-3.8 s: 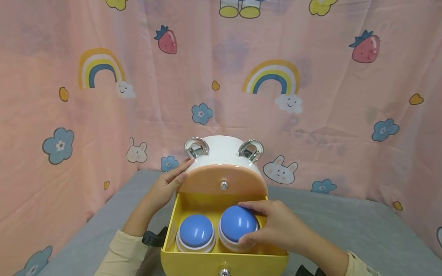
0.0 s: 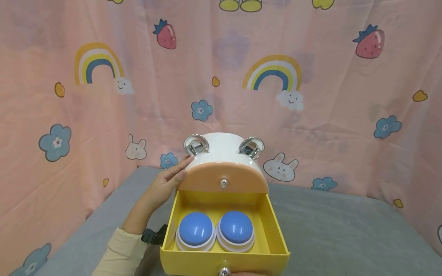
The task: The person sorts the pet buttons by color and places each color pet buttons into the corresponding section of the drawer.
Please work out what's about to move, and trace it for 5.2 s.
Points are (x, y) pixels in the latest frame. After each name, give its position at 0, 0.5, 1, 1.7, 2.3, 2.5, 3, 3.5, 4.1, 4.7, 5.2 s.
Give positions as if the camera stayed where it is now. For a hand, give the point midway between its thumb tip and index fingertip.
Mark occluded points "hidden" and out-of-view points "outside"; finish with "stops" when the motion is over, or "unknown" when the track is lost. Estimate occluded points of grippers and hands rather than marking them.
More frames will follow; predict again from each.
yellow drawer: hidden hidden hidden (224, 228) (224, 219) (223, 217) (223, 212) (222, 208) (222, 203) stops

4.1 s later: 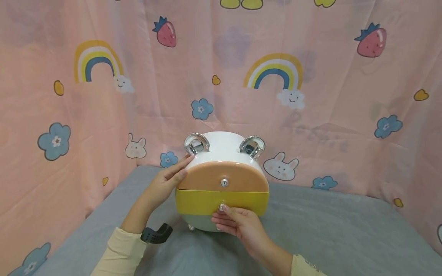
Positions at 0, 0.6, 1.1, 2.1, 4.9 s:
right hand: (224, 206) (224, 224) (222, 238) (223, 225) unknown

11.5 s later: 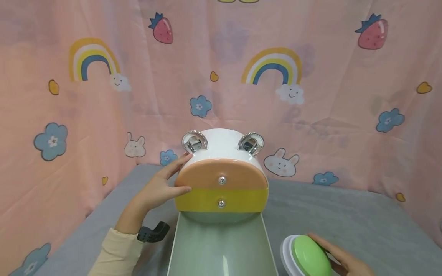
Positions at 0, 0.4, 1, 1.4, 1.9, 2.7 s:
green pet button: (307, 258) (277, 248) (251, 249) (244, 250) (242, 252) (239, 261)
right hand: (321, 252) (281, 238) (255, 240) (246, 243) (242, 249) (240, 262)

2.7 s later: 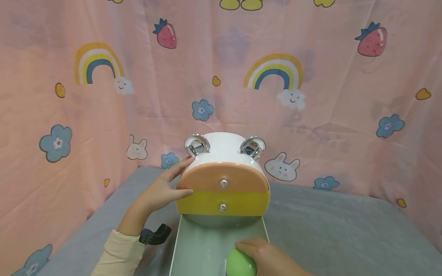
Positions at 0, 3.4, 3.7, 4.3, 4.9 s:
green pet button: hidden hidden (320, 252) (263, 237) (220, 243)

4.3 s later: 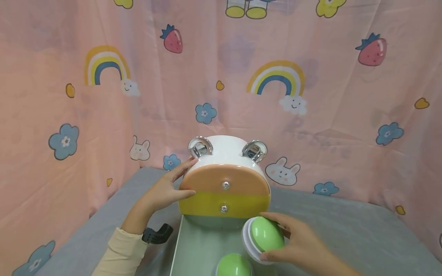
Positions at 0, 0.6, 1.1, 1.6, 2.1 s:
green pet button: (263, 238) (221, 244) (206, 244) (202, 246) (202, 250)
right hand: (265, 231) (225, 235) (212, 235) (208, 237) (208, 242)

